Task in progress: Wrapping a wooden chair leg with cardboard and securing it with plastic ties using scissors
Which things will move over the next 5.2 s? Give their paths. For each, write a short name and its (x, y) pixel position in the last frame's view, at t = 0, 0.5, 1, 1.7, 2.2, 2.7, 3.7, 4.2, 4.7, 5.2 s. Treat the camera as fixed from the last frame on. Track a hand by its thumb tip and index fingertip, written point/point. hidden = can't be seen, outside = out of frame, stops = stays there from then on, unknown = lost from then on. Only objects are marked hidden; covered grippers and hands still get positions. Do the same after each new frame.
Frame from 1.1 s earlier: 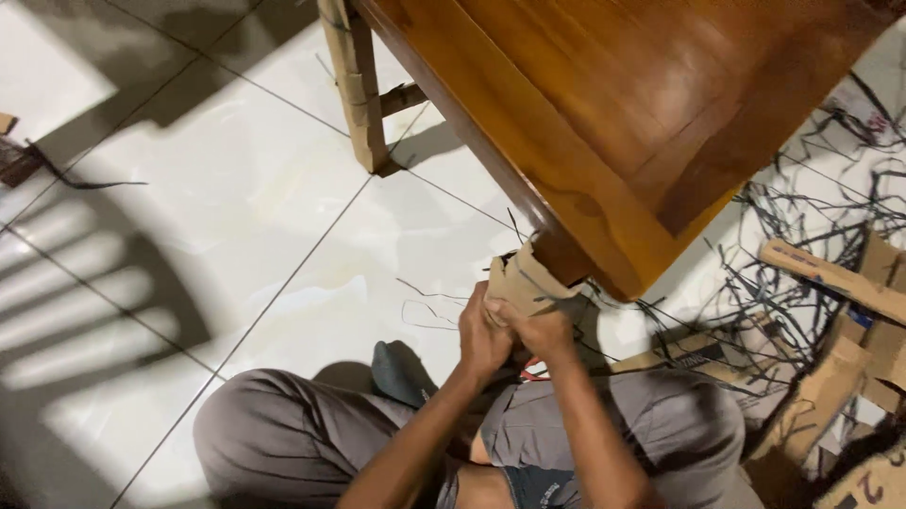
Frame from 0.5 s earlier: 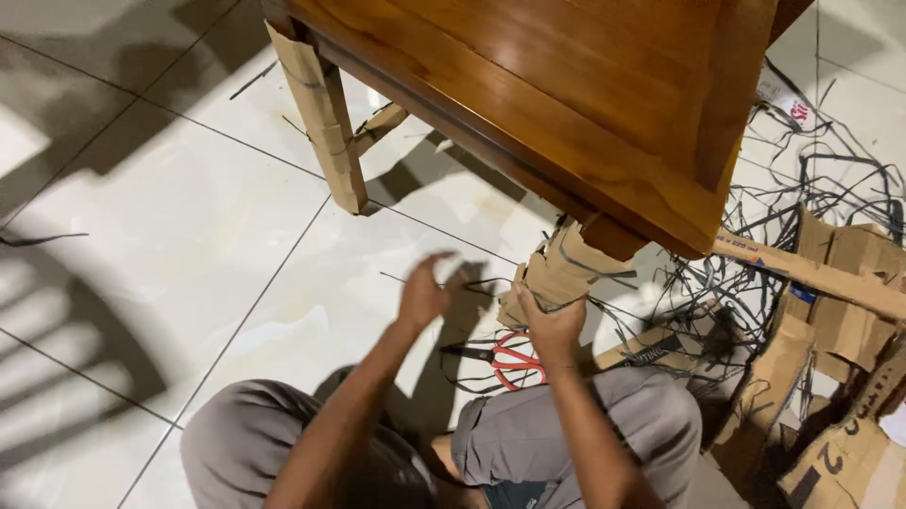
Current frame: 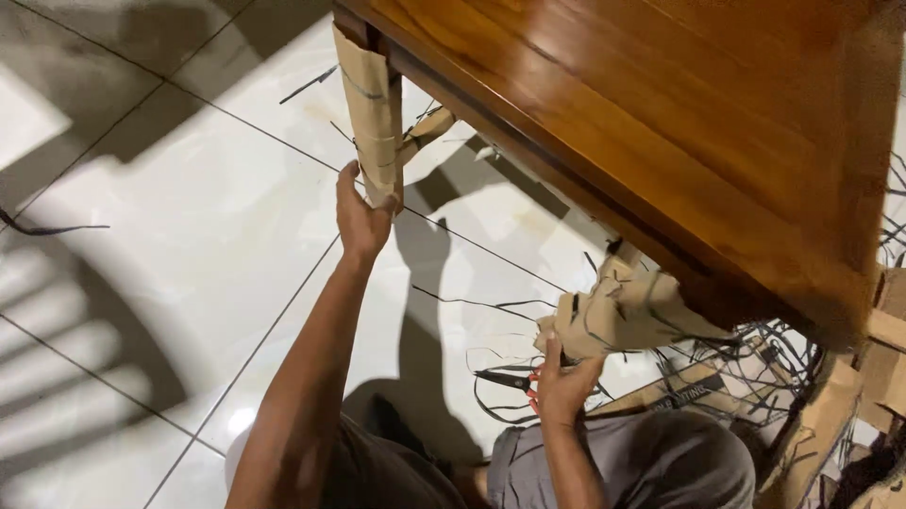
wooden chair with cardboard-wrapped legs: (637, 141) (625, 137) (606, 155) (580, 141) (623, 160) (620, 179) stops
looped black plastic tie: (483, 403) (483, 403) (483, 403) (483, 403) (483, 403) (494, 394) (523, 389) (496, 357) (465, 338) (463, 339)
left hand: (393, 198)/(352, 162) (387, 191)/(368, 159) (394, 221)/(368, 206) (413, 279)/(371, 266) (441, 315)/(396, 295) (484, 379)/(471, 375) (513, 422)/(508, 423) (518, 411)/(516, 395) (515, 411)/(517, 408) (525, 412)/(529, 410)
right hand: (557, 338)/(584, 332) (540, 336)/(560, 339) (557, 340)/(586, 340) (606, 325)/(642, 328) (639, 359)/(641, 344) (512, 408)/(507, 411) (555, 333)/(564, 330) (543, 346)/(540, 347) (540, 391)/(535, 392) (531, 358)/(531, 357)

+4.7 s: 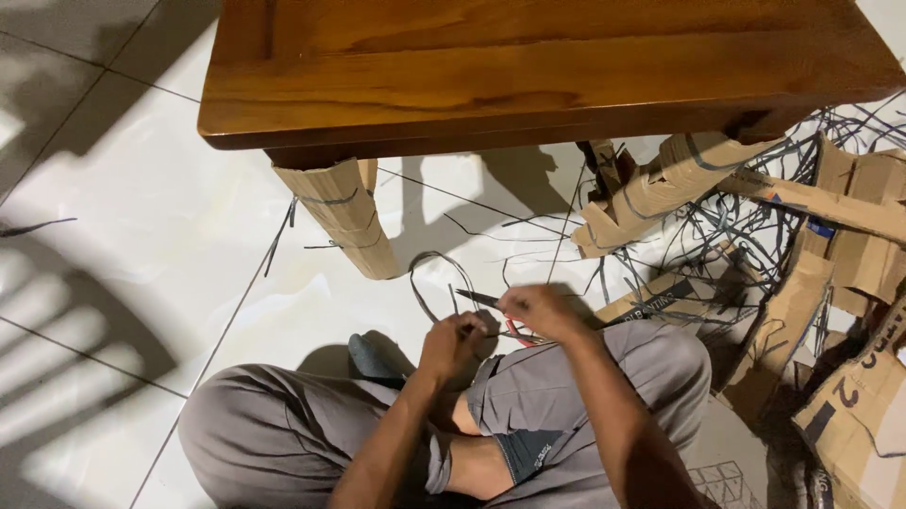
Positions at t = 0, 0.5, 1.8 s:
wooden chair with cardboard-wrapped legs: (531, 78) (531, 78) (543, 58)
left hand: (483, 332)/(486, 329) (490, 329)/(495, 327) (400, 258)/(354, 239)
right hand: (506, 310)/(502, 312) (502, 286)/(504, 285) (500, 289)/(501, 291)

